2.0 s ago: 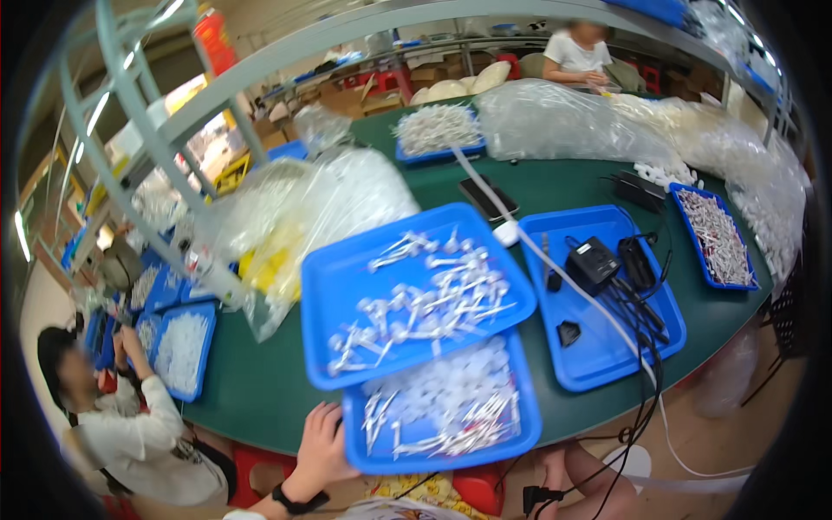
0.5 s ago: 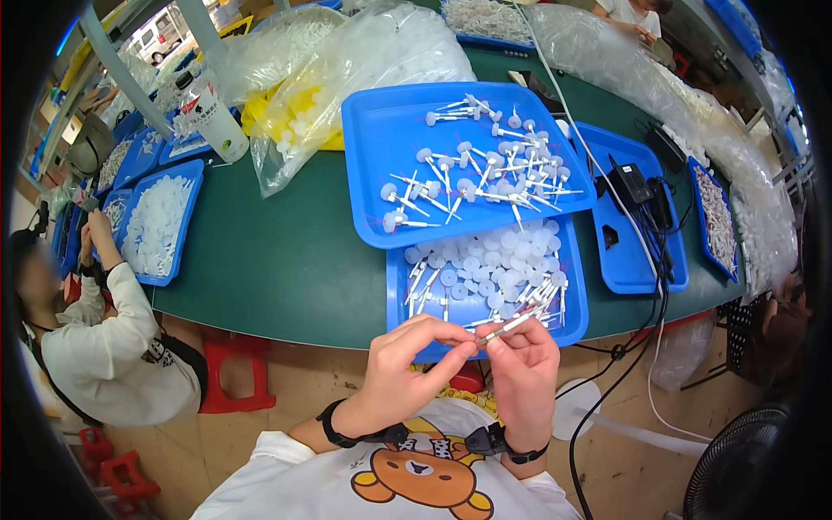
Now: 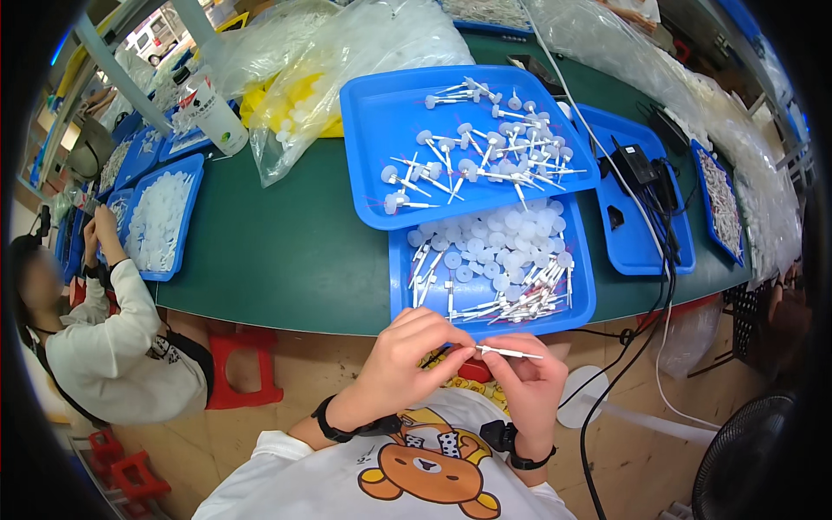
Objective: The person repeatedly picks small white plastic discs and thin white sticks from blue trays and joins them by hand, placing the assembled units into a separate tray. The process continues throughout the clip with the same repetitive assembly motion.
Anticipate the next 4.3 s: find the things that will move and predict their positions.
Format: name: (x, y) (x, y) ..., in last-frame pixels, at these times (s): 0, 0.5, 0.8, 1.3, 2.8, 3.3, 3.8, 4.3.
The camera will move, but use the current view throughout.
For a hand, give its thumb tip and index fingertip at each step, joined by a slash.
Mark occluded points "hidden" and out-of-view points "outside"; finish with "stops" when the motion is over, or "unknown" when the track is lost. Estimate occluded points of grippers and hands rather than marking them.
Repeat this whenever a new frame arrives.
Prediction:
white stick with red wire: (507, 352) (578, 359) (564, 353) (557, 344) (521, 361) (483, 358) (480, 360) (494, 350)
white plastic disc: hidden hidden hidden (447, 277) (487, 340) (460, 347) (452, 353) (464, 337)
left hand: (467, 353)/(463, 345) (459, 281)/(457, 265) (456, 287)/(455, 273) (443, 292)/(450, 268) (489, 354)/(487, 324) (462, 365)/(457, 335) (455, 366)/(441, 344) (458, 359)/(462, 318)
right hand: (485, 357)/(488, 338) (555, 355)/(567, 341) (537, 348)/(546, 336) (534, 338)/(542, 321) (503, 356)/(511, 337) (486, 364)/(489, 346) (471, 356)/(457, 355) (481, 353)/(471, 335)

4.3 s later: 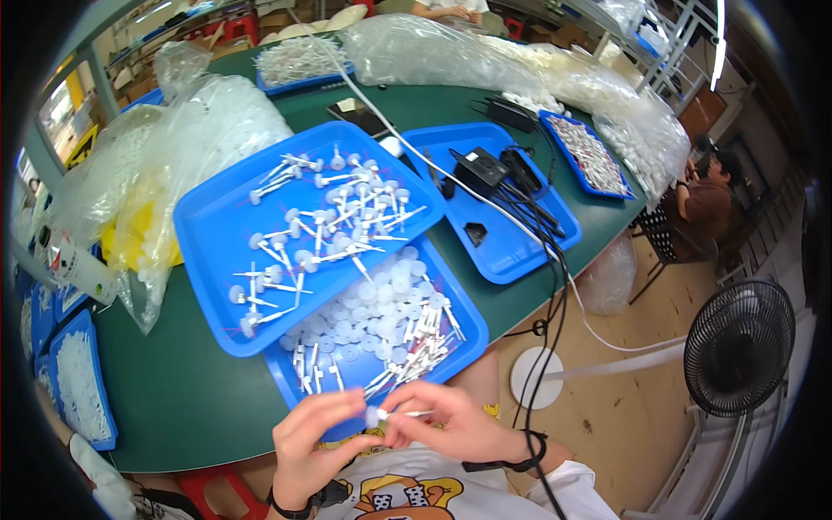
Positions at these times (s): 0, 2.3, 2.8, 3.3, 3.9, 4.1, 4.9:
left hand: (379, 435)/(360, 403) (336, 411)/(327, 389) (341, 411)/(330, 390) (339, 413)/(329, 393) (339, 397)/(333, 386) (338, 387)/(329, 379) (330, 396)/(311, 372)

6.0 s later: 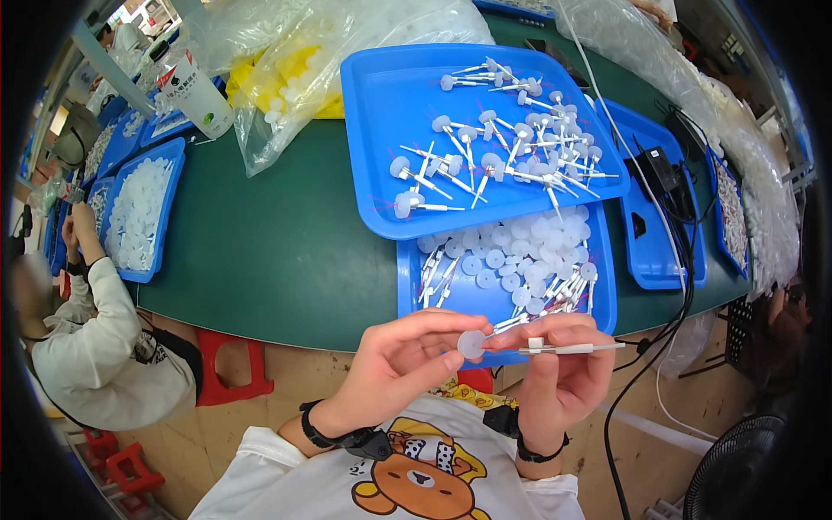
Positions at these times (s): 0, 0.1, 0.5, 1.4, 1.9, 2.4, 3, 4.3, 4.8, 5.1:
white plastic disc: (472, 344) (472, 346) (470, 344) (476, 350) (482, 356) (484, 364) (478, 363) (387, 165) stops
white stick with red wire: (569, 348) (562, 347) (558, 348) (562, 355) (531, 371) (528, 369) (519, 372) (412, 185) stops
white stick with red wire: hidden hidden hidden hidden hidden hidden hidden hidden (550, 330) (579, 329)
left hand: (456, 362)/(478, 320) (457, 364)/(478, 321) (456, 365)/(475, 319) (462, 369)/(476, 325) (469, 376)/(484, 337) (468, 378)/(484, 347) (465, 377)/(482, 348) (443, 307)/(449, 279) (472, 293)/(480, 271) (477, 293)/(482, 269)
right hand: (528, 354)/(551, 336) (521, 354)/(545, 334) (517, 351)/(536, 332) (527, 359)/(543, 342) (490, 369)/(509, 356) (489, 373)/(508, 358) (474, 373)/(493, 356) (517, 337)/(514, 321) (535, 328)/(543, 317) (557, 332)/(566, 317)

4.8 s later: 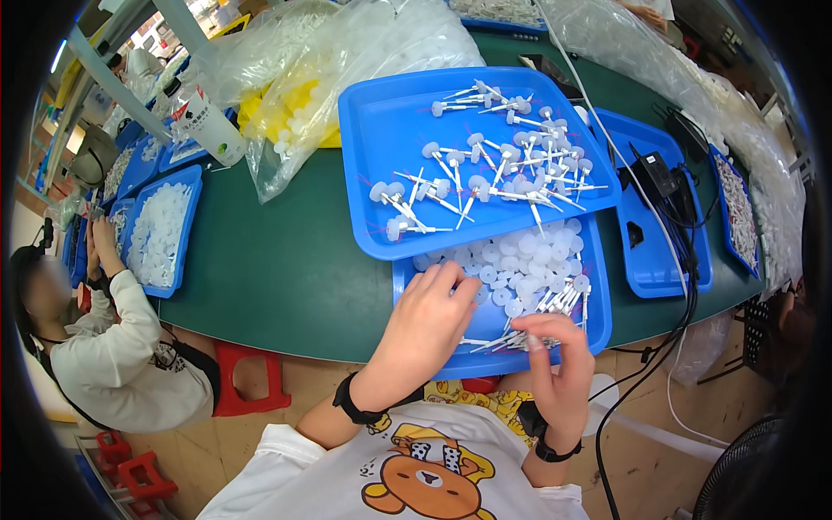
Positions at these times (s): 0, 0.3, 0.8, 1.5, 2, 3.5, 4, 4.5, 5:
white plastic disc: hidden (475, 296) (490, 348) (490, 346) (489, 355) (496, 378) (493, 394) (388, 231) (382, 204)
white stick with red wire: (539, 341) (567, 339) (587, 374) (568, 385) (575, 358) (541, 387) (537, 402) (417, 219) (410, 201)
left hand: (468, 307)/(475, 286) (471, 307)/(474, 284) (476, 347)/(498, 334) (479, 356)/(497, 333) (476, 360)/(499, 344) (483, 395)/(499, 359) (487, 408)/(497, 371) (398, 254)/(378, 220) (474, 331)/(493, 307)
right hand: (525, 339)/(531, 329) (546, 343)/(554, 328) (558, 367)/(572, 350) (538, 374)/(554, 362) (548, 361)/(560, 344) (504, 388)/(514, 379) (492, 397)/(501, 391) (550, 378)/(545, 360) (537, 348)/(543, 334)

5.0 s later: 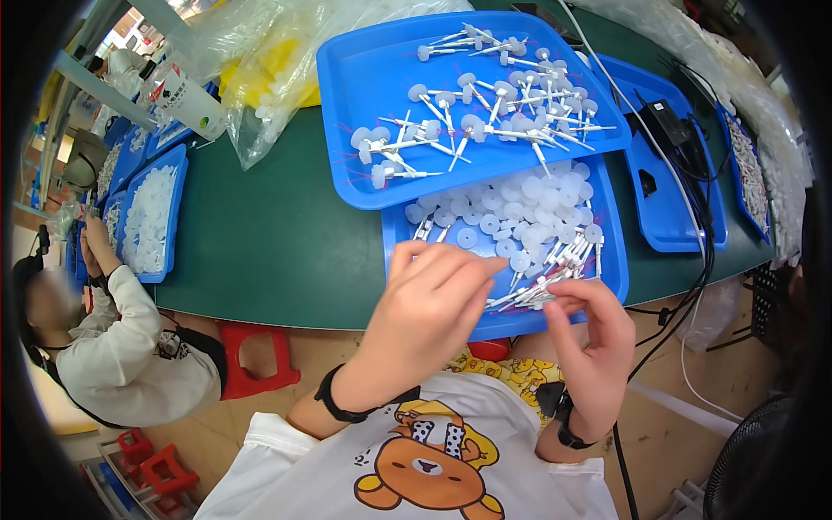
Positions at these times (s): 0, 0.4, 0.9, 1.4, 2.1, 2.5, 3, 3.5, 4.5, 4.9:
white plastic disc: hidden hidden (489, 271) (487, 241) (504, 265) (509, 274) (504, 295) (508, 305) (404, 49) (404, 49)
white stick with red wire: hidden hidden hidden (540, 269) (590, 271) (556, 291) (547, 304) (547, 314) (380, 58) (380, 58)
left hand: (478, 290)/(497, 261) (500, 289)/(520, 268) (494, 279)/(506, 259) (484, 255)/(496, 219) (492, 274)/(509, 241) (500, 289)/(516, 253) (497, 310)/(511, 275) (499, 321)/(520, 287) (452, 281)/(472, 259) (509, 279)/(517, 255)
right hand: (549, 307)/(555, 291) (579, 283)/(576, 271) (550, 292)/(550, 279) (540, 281)/(544, 269) (575, 275)/(590, 258) (532, 291)/(553, 274) (534, 308)/(544, 289) (527, 322)/(533, 300) (575, 303)/(576, 287) (567, 298)/(559, 281)

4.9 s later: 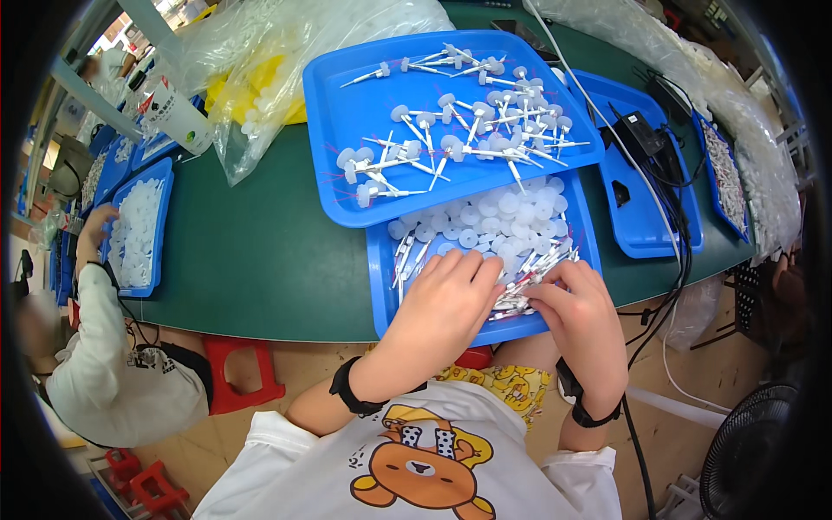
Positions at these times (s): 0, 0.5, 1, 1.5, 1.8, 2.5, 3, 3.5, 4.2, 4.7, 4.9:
white plastic disc: hidden hidden (498, 263) (501, 264) (503, 263) (500, 268) (502, 271) (513, 289) (517, 315) (486, 279) hidden
white stick with red wire: hidden (536, 295) (558, 280) (538, 301) (528, 301) (525, 307) (532, 303) (527, 293) (532, 321) (511, 297) hidden
left hand: (487, 290)/(494, 267) (490, 282)/(503, 252) (494, 277)/(497, 254) (487, 280)/(497, 242) (487, 281)/(494, 238) (488, 282)/(500, 249) (492, 285)/(503, 254) (502, 301)/(516, 273) (508, 329)/(520, 299) (469, 285)/(472, 258) (385, 214)/(388, 187)
right hand: (544, 306)/(536, 290) (531, 302)/(537, 289) (534, 298)/(542, 272) (532, 312)/(535, 271) (520, 314)/(524, 276) (531, 318)/(522, 281) (539, 314)/(528, 277) (525, 307)/(533, 283) (527, 329)/(529, 315) (541, 307)/(543, 284) (577, 292)/(582, 278)

